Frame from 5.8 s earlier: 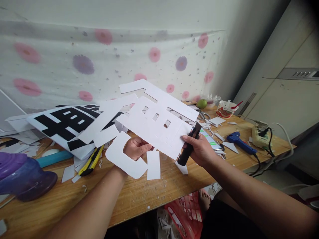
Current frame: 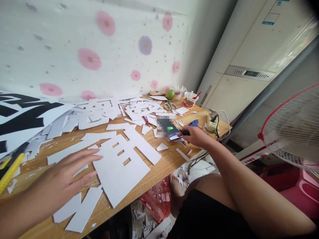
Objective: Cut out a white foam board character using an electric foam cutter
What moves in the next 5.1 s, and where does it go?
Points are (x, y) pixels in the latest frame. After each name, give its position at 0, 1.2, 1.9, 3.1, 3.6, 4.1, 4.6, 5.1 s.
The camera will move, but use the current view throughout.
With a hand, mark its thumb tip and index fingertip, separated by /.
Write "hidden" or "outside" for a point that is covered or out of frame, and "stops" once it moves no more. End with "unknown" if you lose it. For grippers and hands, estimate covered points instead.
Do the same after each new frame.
left hand: (86, 165)/(85, 149) (95, 168)/(102, 144) (96, 166)/(100, 145) (110, 196)/(121, 153) (107, 195)/(120, 164) (107, 182)/(113, 161) (97, 171)/(110, 172) (97, 174)/(113, 174)

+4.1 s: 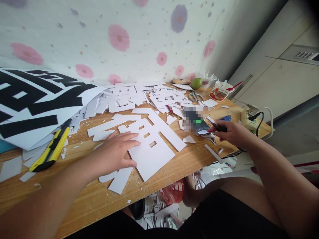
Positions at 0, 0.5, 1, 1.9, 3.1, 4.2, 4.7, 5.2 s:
black utility knife: (220, 127) (221, 128) (217, 127) (215, 126) stops
left hand: (135, 164)/(139, 145) (127, 153)/(137, 156) (127, 155)/(140, 157) (126, 147)/(132, 146) (126, 147)/(133, 141) stops

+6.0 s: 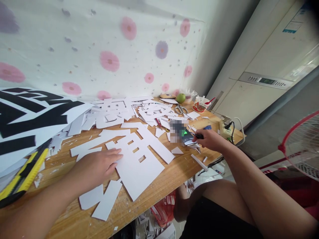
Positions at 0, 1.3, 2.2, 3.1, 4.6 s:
left hand: (116, 163)/(123, 159) (114, 169)/(125, 170) (123, 184)/(135, 188) (128, 176)/(129, 155) (147, 169)/(150, 151)

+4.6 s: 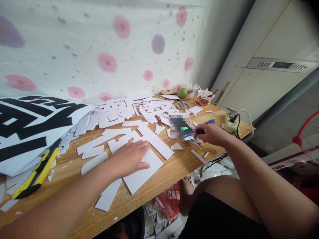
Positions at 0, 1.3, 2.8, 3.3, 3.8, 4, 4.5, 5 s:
left hand: (147, 165)/(150, 148) (134, 173)/(140, 155) unknown

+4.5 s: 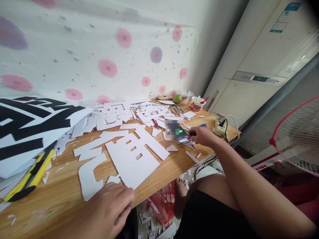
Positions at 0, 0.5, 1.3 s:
left hand: (126, 203)/(127, 212) (136, 218)/(133, 227) (119, 165)/(123, 158)

